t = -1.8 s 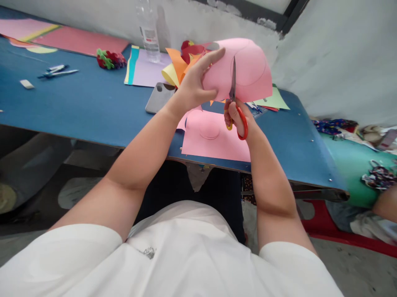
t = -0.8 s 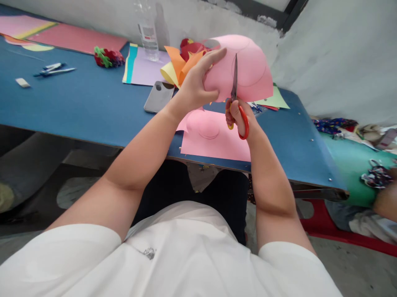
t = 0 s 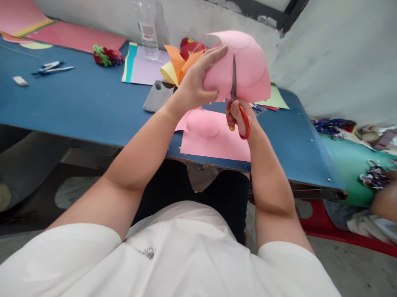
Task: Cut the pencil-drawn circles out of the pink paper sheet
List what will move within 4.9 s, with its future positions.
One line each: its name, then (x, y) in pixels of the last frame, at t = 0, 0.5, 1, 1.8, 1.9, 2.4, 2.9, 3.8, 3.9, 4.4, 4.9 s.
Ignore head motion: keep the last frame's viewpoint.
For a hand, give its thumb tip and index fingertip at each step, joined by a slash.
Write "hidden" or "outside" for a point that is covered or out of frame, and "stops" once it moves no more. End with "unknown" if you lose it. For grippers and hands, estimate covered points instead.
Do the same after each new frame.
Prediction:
pink sheet with drawn circles: (240, 66) (239, 64) (239, 66) (237, 65) (237, 66) (235, 68) (234, 71) (233, 79) (237, 76) (239, 75) (243, 65)
left hand: (210, 99)/(230, 37) (217, 90)/(229, 50) (209, 95)/(227, 52) (202, 96)/(227, 53) (201, 96)/(226, 53) (197, 95)/(223, 57) (203, 99)/(223, 61) (203, 95)/(220, 59) (211, 86)/(216, 55) (219, 68)/(216, 76) (221, 74)/(216, 88)
right hand: (232, 97)/(230, 112) (232, 97)/(231, 113) (230, 99)/(233, 114) (230, 99)/(233, 116) (230, 100)/(232, 116) (230, 101)/(233, 118) (231, 102)/(234, 119) (232, 102)/(236, 119) (232, 98)/(235, 116) (227, 99)/(229, 114) (231, 98)/(227, 112)

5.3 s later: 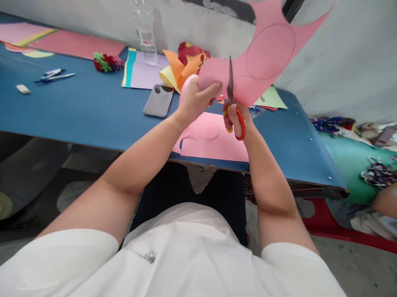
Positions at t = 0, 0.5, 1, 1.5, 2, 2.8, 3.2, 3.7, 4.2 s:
pink sheet with drawn circles: (249, 68) (244, 72) (244, 71) (243, 72) (250, 72) (249, 76) (249, 77) (248, 79) (250, 85)

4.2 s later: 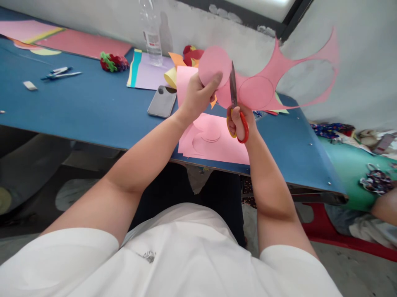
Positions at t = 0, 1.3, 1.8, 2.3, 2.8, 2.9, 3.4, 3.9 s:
pink sheet with drawn circles: (254, 89) (257, 98) (256, 100) (223, 126) (223, 126) (223, 126) (223, 126) (220, 111)
pink paper circle: (215, 68) (220, 78) (219, 77) (219, 75) (216, 98) (215, 114) (209, 130) (209, 130)
left hand: (223, 70)/(212, 93) (225, 82)/(215, 97) (226, 81)/(215, 96) (225, 80)/(214, 94) (217, 111)/(216, 108) (214, 125)/(214, 118) (202, 116)/(200, 109) (201, 109)/(201, 104)
right hand: (233, 105)/(231, 118) (236, 103)/(231, 118) (237, 102)/(232, 119) (235, 100)/(234, 117) (216, 107)/(230, 119) (219, 106)/(231, 117) (227, 100)/(228, 113) (229, 96)/(227, 109)

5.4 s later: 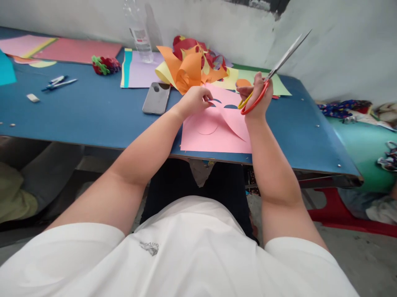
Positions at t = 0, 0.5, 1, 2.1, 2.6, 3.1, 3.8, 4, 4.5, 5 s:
red and yellow scissors: (267, 79) (281, 81) hidden (221, 97) (280, 76) (287, 78) (239, 83) (228, 90) (222, 92) (222, 90)
pink sheet with drawn circles: (220, 109) (206, 84) (185, 46) (204, 100) (249, 56) (250, 58) (169, 30) (170, 34) (157, 25) (181, 44)
right hand: (261, 70)/(250, 78) (276, 73)/(265, 78) unknown

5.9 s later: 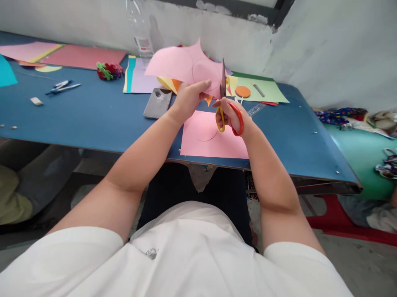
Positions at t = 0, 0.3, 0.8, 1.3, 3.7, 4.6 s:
red and yellow scissors: (223, 97) (227, 95) (227, 97) (230, 96) hidden (232, 94)
pink sheet with drawn circles: (188, 66) (200, 75) (195, 69) (197, 69) hidden (206, 65)
left hand: (210, 78)/(203, 89) (211, 85)/(207, 90) (214, 84)/(206, 98) (219, 82)/(210, 96) unknown
right hand: (219, 93)/(214, 108) (221, 90)/(217, 107) (215, 92)/(221, 108) (224, 94)/(222, 107) unknown

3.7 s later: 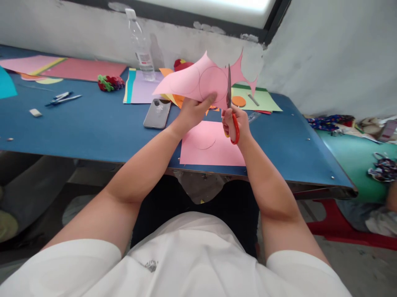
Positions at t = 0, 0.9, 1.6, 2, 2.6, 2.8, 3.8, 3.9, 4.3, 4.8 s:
pink sheet with drawn circles: hidden (204, 79) (206, 80) (206, 79) (206, 79) (206, 79) (195, 75) (188, 71) (179, 60) (187, 69)

